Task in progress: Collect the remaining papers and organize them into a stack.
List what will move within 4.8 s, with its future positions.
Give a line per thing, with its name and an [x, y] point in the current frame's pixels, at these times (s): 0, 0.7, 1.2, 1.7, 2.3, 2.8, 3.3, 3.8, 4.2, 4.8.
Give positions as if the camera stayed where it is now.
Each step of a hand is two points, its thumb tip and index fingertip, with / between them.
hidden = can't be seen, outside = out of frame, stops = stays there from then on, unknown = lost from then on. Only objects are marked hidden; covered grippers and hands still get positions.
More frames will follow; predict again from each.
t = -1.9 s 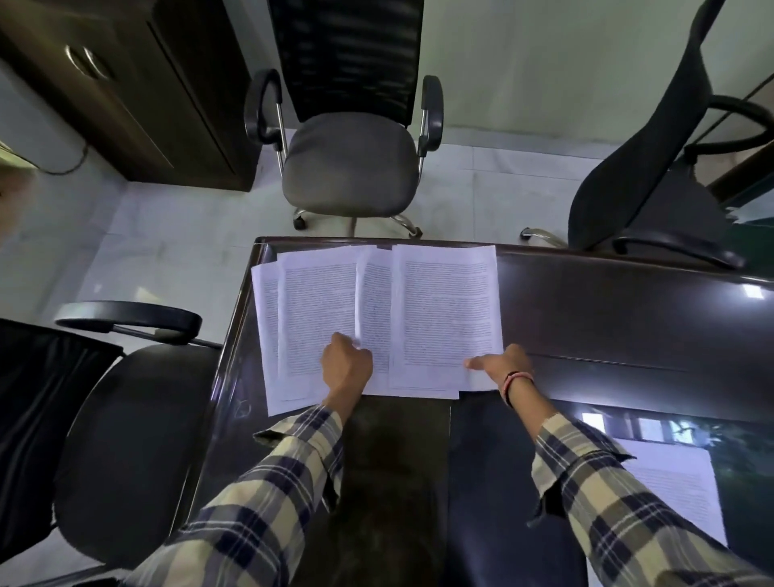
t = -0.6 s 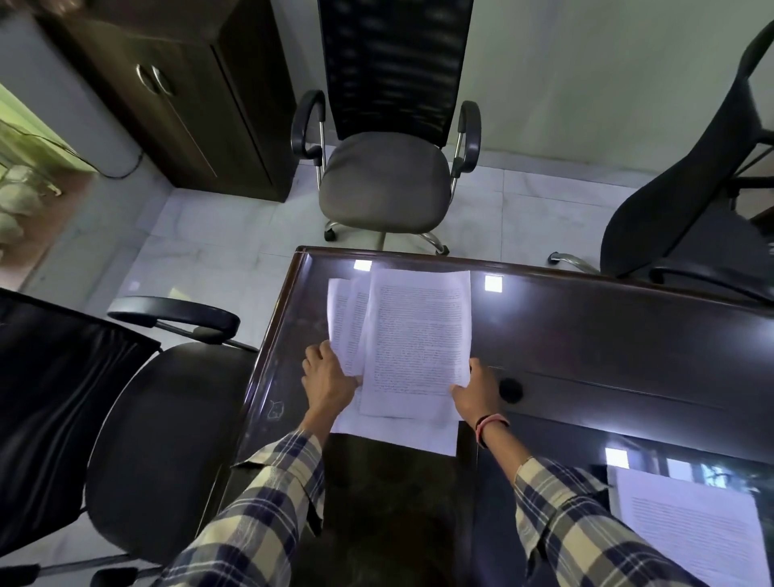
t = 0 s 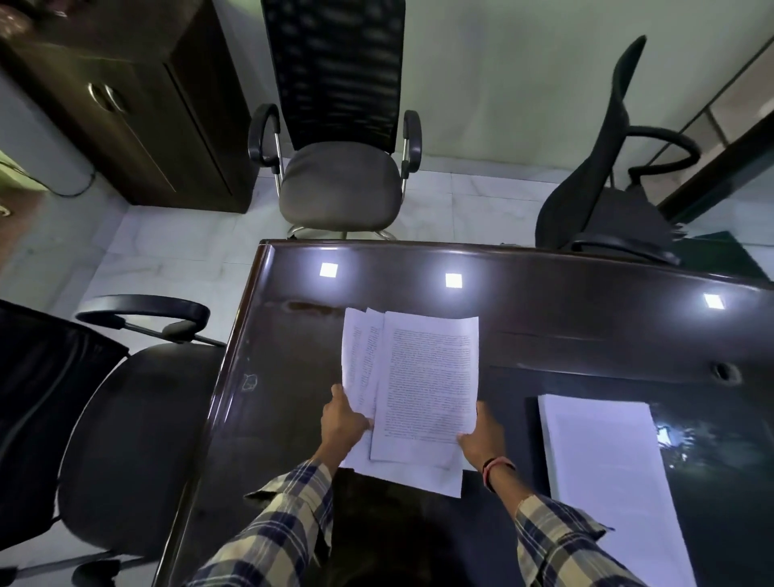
bunch of printed paper sheets: [411, 397] [432, 452] [433, 457] [434, 464] [421, 471] [461, 414] [473, 417] [480, 416] [473, 412] [484, 395]
left hand: [374, 419]/[353, 398] [376, 472]/[377, 477] [382, 475]/[371, 473] [356, 458]/[344, 470] [388, 465]/[381, 458] [414, 436]/[412, 421] [430, 415]/[422, 393] [439, 365]/[429, 405] [444, 394]/[438, 391] [383, 386]/[377, 380]
right hand: [461, 431]/[462, 414] [474, 491]/[488, 476] [464, 488]/[480, 493] [491, 494]/[495, 489] [450, 510]/[444, 490] [491, 434]/[501, 412] [507, 426]/[514, 406] [532, 381]/[522, 392] [500, 400]/[496, 380] [559, 388]/[555, 382]

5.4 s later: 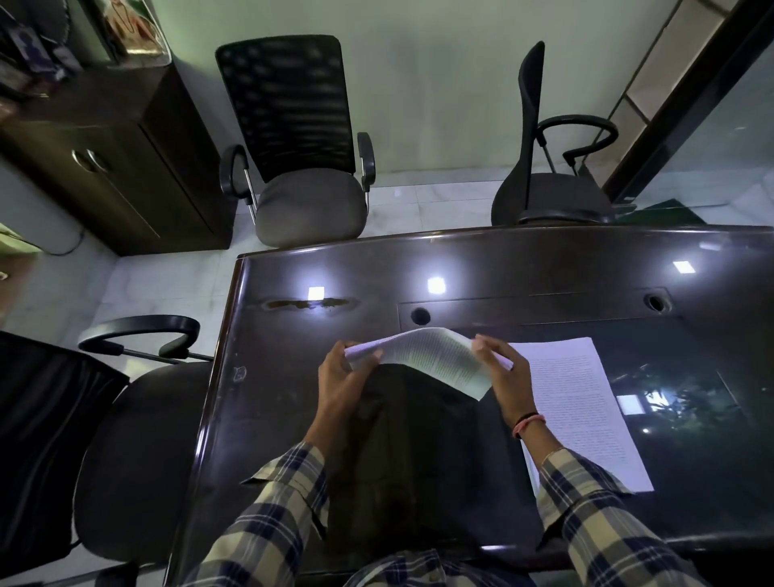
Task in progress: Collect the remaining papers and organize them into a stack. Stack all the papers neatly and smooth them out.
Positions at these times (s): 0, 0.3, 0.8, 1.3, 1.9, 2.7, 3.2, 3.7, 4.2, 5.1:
bunch of printed paper sheets: [428, 355] [427, 349] [421, 351] [460, 338] [573, 421] [569, 414] [570, 414] [578, 392] [579, 326] [596, 310]
thick stack of printed papers: [577, 409] [577, 409] [577, 409] [577, 409] [577, 409] [577, 409] [582, 414] [592, 389] [597, 323] [617, 305]
left hand: [376, 355]/[366, 354] [376, 336]/[368, 335] [394, 338]/[393, 327] [422, 331]/[419, 339] [522, 416]/[520, 422] [526, 414]/[517, 415] [534, 415]/[509, 403] [553, 388]/[524, 380] [538, 336]/[539, 325] [546, 266]/[548, 283]
right hand: [477, 345]/[474, 343] [477, 333]/[468, 335] [457, 337]/[448, 330] [508, 341]/[514, 321] [613, 412]/[602, 409] [601, 409]/[609, 406] [589, 401]/[591, 407] [604, 381]/[599, 361] [609, 332]/[608, 314] [633, 268]/[631, 275]

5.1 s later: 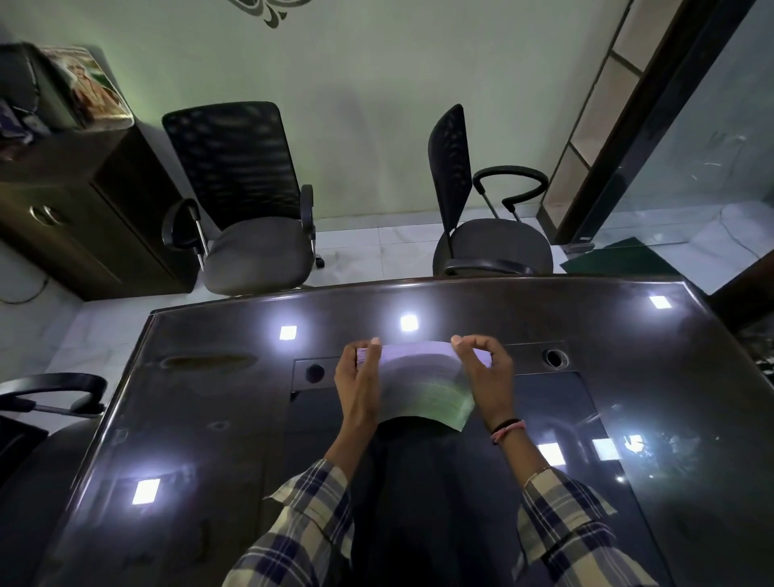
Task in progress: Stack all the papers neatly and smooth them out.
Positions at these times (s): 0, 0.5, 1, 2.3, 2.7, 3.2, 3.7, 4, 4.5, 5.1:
bunch of printed paper sheets: [422, 382] [423, 382] [425, 380] [428, 380] [423, 369] [420, 393] [421, 394] [422, 395] [432, 403] [427, 378]
thick stack of printed papers: [422, 382] [423, 382] [425, 380] [428, 380] [423, 369] [420, 393] [421, 394] [421, 396] [432, 403] [426, 379]
left hand: [371, 338]/[378, 354] [354, 342]/[369, 342] [384, 334]/[376, 337] [374, 387]/[361, 372] [379, 391]/[369, 382] [371, 420]/[369, 404] [365, 378]/[358, 386] [380, 380]/[362, 379] [429, 391]/[419, 373] [414, 374]/[402, 375]
right hand: [459, 339]/[462, 345] [464, 339]/[463, 345] [466, 335]/[459, 349] [477, 364]/[475, 353] [464, 396]/[469, 386] [466, 425]/[464, 416] [472, 381]/[472, 376] [468, 412]/[476, 381] [477, 411]/[478, 398] [489, 394]/[524, 366]

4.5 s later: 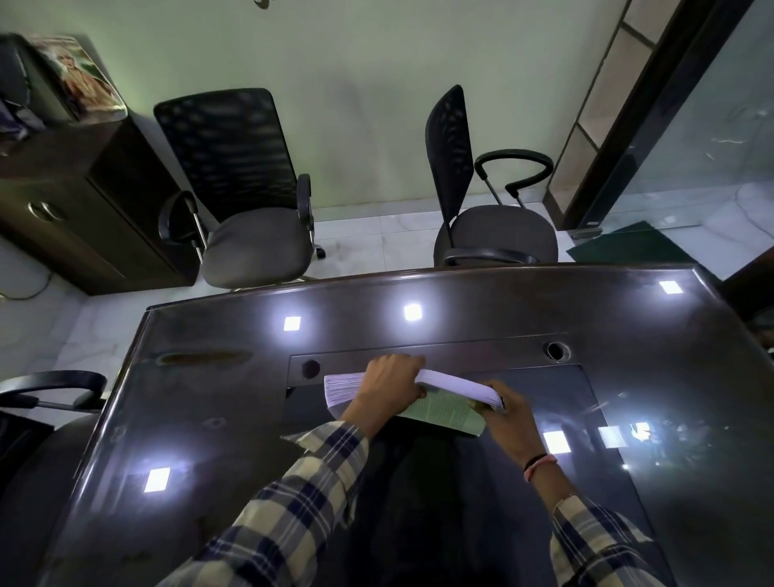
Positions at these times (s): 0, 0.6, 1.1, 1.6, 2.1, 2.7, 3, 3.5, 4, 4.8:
bunch of printed paper sheets: [429, 399] [423, 375] [419, 364] [418, 380] [417, 382] [420, 427] [418, 457] stops
thick stack of printed papers: [429, 399] [423, 375] [419, 364] [418, 380] [417, 382] [420, 427] [418, 457] stops
left hand: [426, 388]/[416, 369] [410, 370]/[399, 372] [391, 377]/[384, 365] [379, 350]/[377, 366] [378, 402]/[368, 372] [372, 416]/[371, 421] [375, 443]/[367, 455] [355, 430]/[362, 441] [352, 440]/[362, 453] [363, 432]/[371, 456]
right hand: [476, 407]/[477, 395] [488, 391]/[526, 361] [447, 370]/[450, 357] [452, 347]/[451, 353] [452, 394]/[455, 368] [455, 408]/[460, 409] [453, 438]/[458, 441] [458, 422]/[467, 439] [464, 433]/[458, 455] [461, 426]/[452, 454]

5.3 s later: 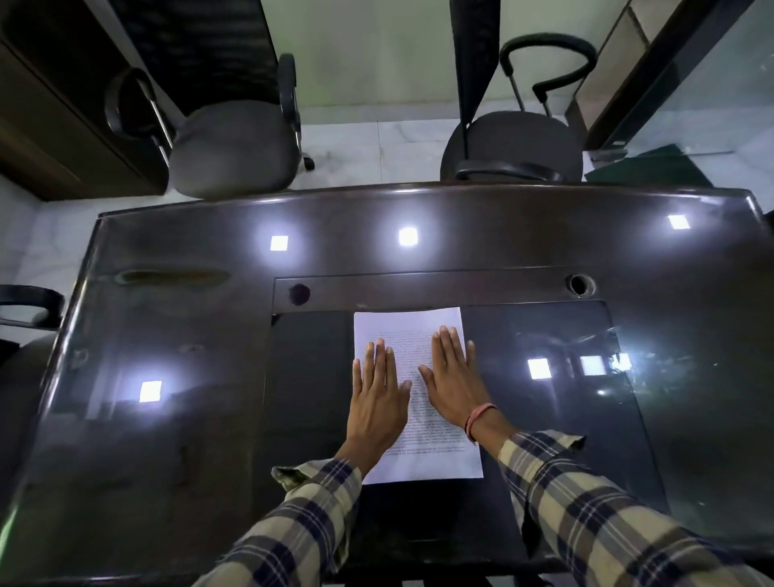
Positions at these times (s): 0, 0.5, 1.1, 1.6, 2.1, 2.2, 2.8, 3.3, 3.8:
left hand: [407, 383]/[386, 352] [408, 387]/[382, 354] [409, 387]/[383, 354] [408, 386]/[382, 353] [409, 387]/[382, 354] [408, 387]/[381, 354] [401, 425]/[373, 389] [401, 425]/[373, 389] [408, 421]/[383, 388]
right hand: [424, 365]/[438, 335] [425, 374]/[437, 341] [426, 341]/[435, 312] [433, 320]/[443, 313] [404, 363]/[414, 333] [409, 364]/[418, 334] [429, 342]/[442, 314] [425, 399]/[444, 365] [438, 394]/[455, 363]

